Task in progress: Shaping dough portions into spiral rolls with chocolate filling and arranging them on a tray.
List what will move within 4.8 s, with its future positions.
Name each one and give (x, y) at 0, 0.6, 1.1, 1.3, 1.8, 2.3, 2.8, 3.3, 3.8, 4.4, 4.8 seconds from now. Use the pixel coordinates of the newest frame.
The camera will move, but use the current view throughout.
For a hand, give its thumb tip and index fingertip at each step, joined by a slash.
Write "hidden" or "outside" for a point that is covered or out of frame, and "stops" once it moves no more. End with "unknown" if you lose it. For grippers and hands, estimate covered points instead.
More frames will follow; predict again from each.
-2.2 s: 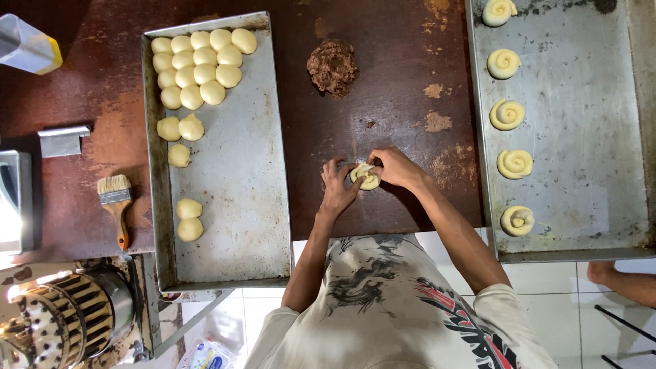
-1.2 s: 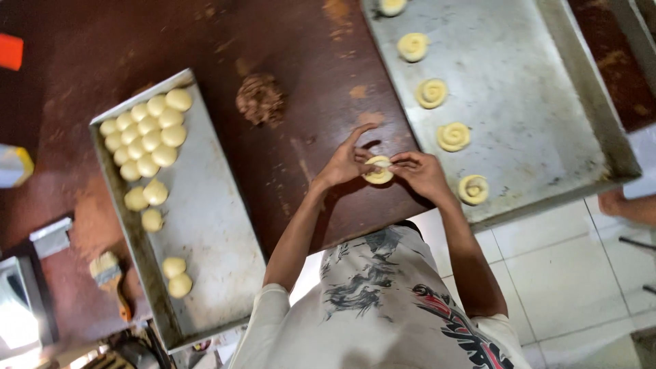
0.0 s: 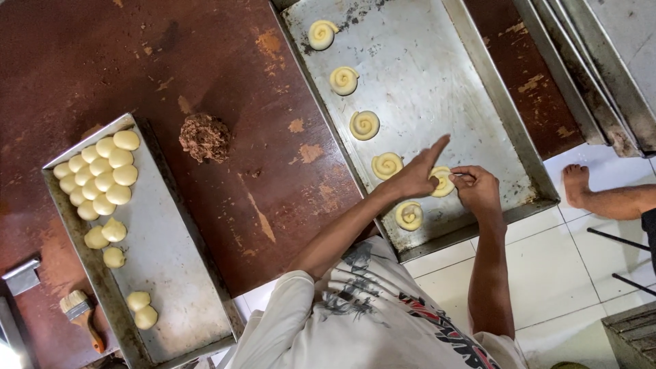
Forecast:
spiral dough roll: (441, 181) (442, 196) stops
pale yellow dough portion: (138, 300) (138, 300) (138, 300) (138, 300) (138, 300) (127, 309) (117, 282) (175, 280) (227, 262) (256, 235) (252, 235)
left hand: (436, 185)/(450, 139) (266, 218)/(267, 208) (135, 310)/(123, 333) (127, 320)/(118, 332) (136, 315)/(118, 319) (150, 307)/(116, 320) (136, 313)/(111, 315) (150, 281)/(178, 272) (198, 251)/(222, 265) (189, 248)/(211, 241) (233, 254)/(217, 233)
right hand: (450, 177)/(452, 171) (341, 180)/(340, 171) (200, 298)/(194, 293) (194, 301)/(189, 295) (122, 320)/(113, 294) (122, 321)/(121, 305) (106, 286)/(110, 274) (149, 303)/(143, 290) (207, 287)/(192, 256) (254, 248)/(252, 242) (272, 266)/(252, 243)

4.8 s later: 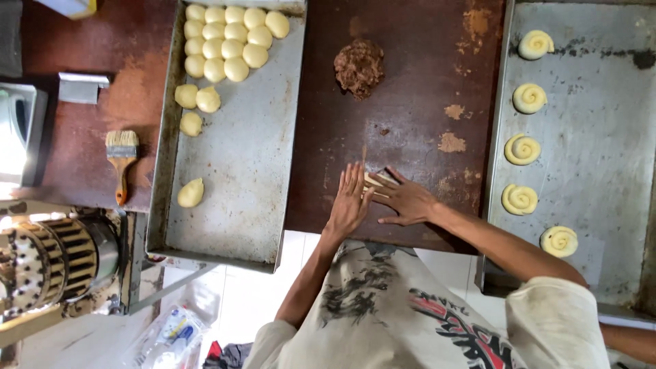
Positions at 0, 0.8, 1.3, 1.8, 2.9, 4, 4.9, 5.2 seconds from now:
pinch of chocolate filling: hidden hidden hidden hidden (393, 89) (373, 164) hidden hidden
left hand: (369, 188)/(357, 162) (367, 204)/(359, 175) (373, 212)/(374, 187) (371, 214)/(373, 188) (368, 206)/(366, 180) (367, 197)/(355, 170) (365, 205)/(364, 176) (368, 206)/(366, 175)
right hand: (379, 220)/(364, 190) (394, 204)/(388, 190) (368, 84)/(383, 64) (363, 76)/(375, 63) (400, 91)/(396, 82) (372, 168)/(369, 159) (376, 194)/(369, 175) (377, 193)/(371, 178)

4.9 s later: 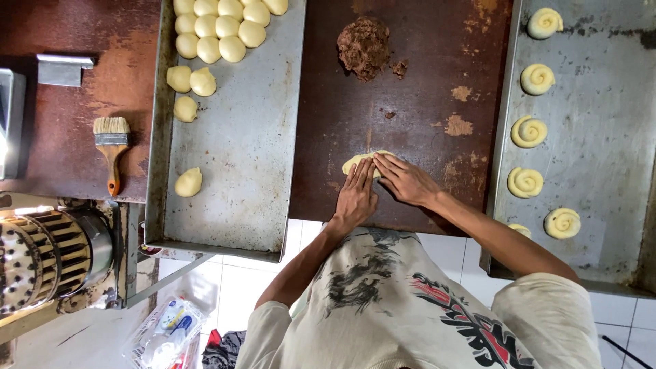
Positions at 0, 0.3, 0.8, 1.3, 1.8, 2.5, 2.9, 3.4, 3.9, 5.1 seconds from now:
left hand: (372, 191)/(371, 161) (375, 192)/(373, 160) (364, 191)/(361, 161) (354, 182)/(339, 158) (359, 158)/(359, 154) (356, 152)/(361, 151) (349, 178)/(362, 163) (362, 196)/(365, 175) (369, 178)/(367, 159) (371, 200)/(372, 176)
right hand: (383, 179)/(375, 160) (383, 179)/(376, 163) (384, 121)/(376, 110) (365, 170)/(359, 172) (386, 165)/(378, 151) (389, 154)/(385, 152) (399, 174)/(386, 162) (380, 188)/(376, 170) (381, 183)/(374, 160) (380, 201)/(378, 176)

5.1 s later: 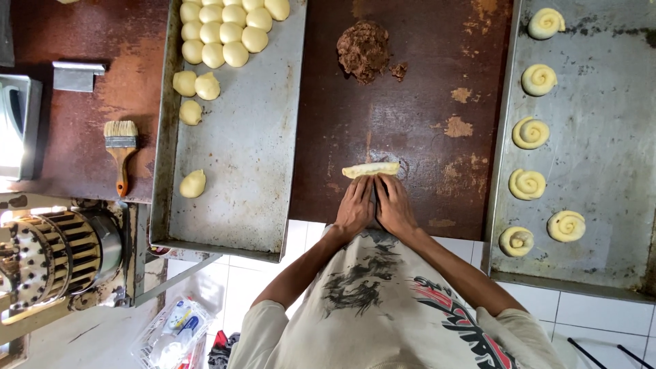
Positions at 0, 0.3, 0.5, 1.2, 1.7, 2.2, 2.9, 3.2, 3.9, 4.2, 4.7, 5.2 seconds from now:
pale yellow dough portion: (370, 169) (371, 170) (370, 172) (373, 177) (373, 191) (379, 199) (377, 190) (378, 190) (377, 189) (372, 175) (385, 169) (384, 186)
left hand: (371, 201)/(371, 177) (368, 208)/(368, 185) (358, 190)/(363, 179) (367, 183)/(366, 161) (368, 203)/(370, 181) (364, 202)/(374, 192) (366, 194)/(375, 184) (366, 195)/(375, 183) (367, 193)/(376, 181) (373, 180)/(381, 168) (375, 173)/(383, 147) (393, 197)/(382, 166)
right hand: (380, 202)/(378, 178) (388, 210)/(383, 184) (389, 206)/(385, 189) (387, 185)/(385, 163) (382, 202)/(380, 186) (407, 161)/(406, 141) (413, 168)/(406, 151) (403, 149)/(408, 120) (381, 114)/(393, 84) (381, 174)/(374, 171) (386, 170)/(398, 145) (371, 192)/(391, 166)

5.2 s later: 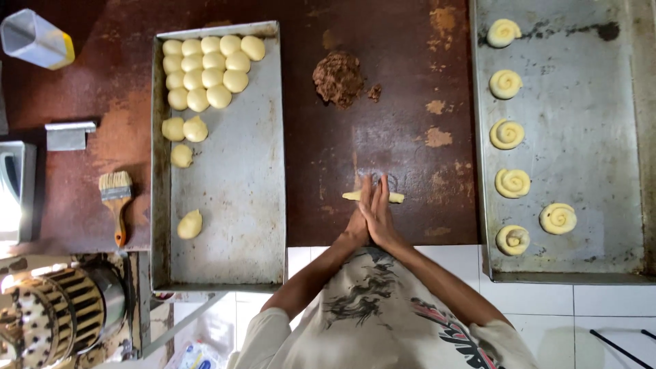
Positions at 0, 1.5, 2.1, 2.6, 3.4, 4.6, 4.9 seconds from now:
pale yellow dough portion: (373, 196) (368, 187) (367, 163) (369, 205) (367, 171) (373, 174) (377, 213)
left hand: (383, 205)/(368, 176) (364, 196)/(358, 170) (352, 142)/(335, 117) (348, 221)/(341, 198) (335, 150)/(323, 127) (322, 162)/(312, 141) (345, 221)/(333, 201)
right hand: (360, 203)/(376, 175) (371, 191)/(384, 162) (378, 134)/(412, 106) (390, 222)/(406, 195) (395, 150)/(422, 121) (419, 159)/(443, 130) (408, 225)/(434, 199)

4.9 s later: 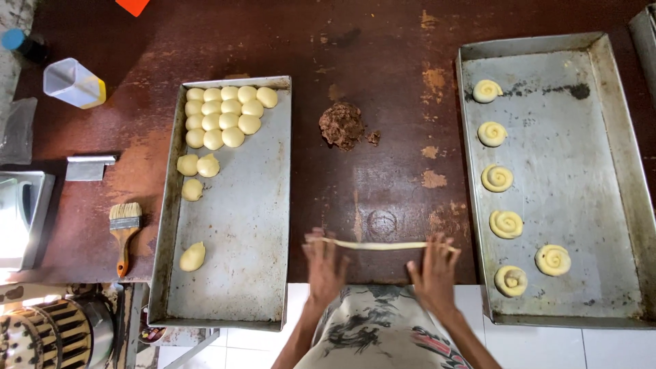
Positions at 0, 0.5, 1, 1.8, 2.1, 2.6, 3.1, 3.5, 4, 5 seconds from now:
pale yellow dough portion: (380, 246) (376, 203) (379, 247) (379, 228) (376, 259) (377, 210) (379, 241) (380, 207) (378, 253) (389, 214)
left hand: (348, 254)/(337, 233) (369, 186)/(358, 165) (357, 261)/(355, 239) (332, 225)/(323, 205) (326, 254)/(321, 235) (325, 200)/(316, 181) (330, 219)/(321, 199) (328, 191)/(318, 172) (338, 260)/(317, 241) (369, 227)/(373, 215)
right hand: (411, 259)/(435, 234) (372, 181)/(388, 157) (390, 272)/(401, 243) (417, 224)/(443, 207) (419, 269)/(441, 245) (431, 195)/(450, 175) (426, 235)/(455, 214) (431, 188)/(451, 167) (437, 254)/(446, 244) (406, 218)/(406, 206)

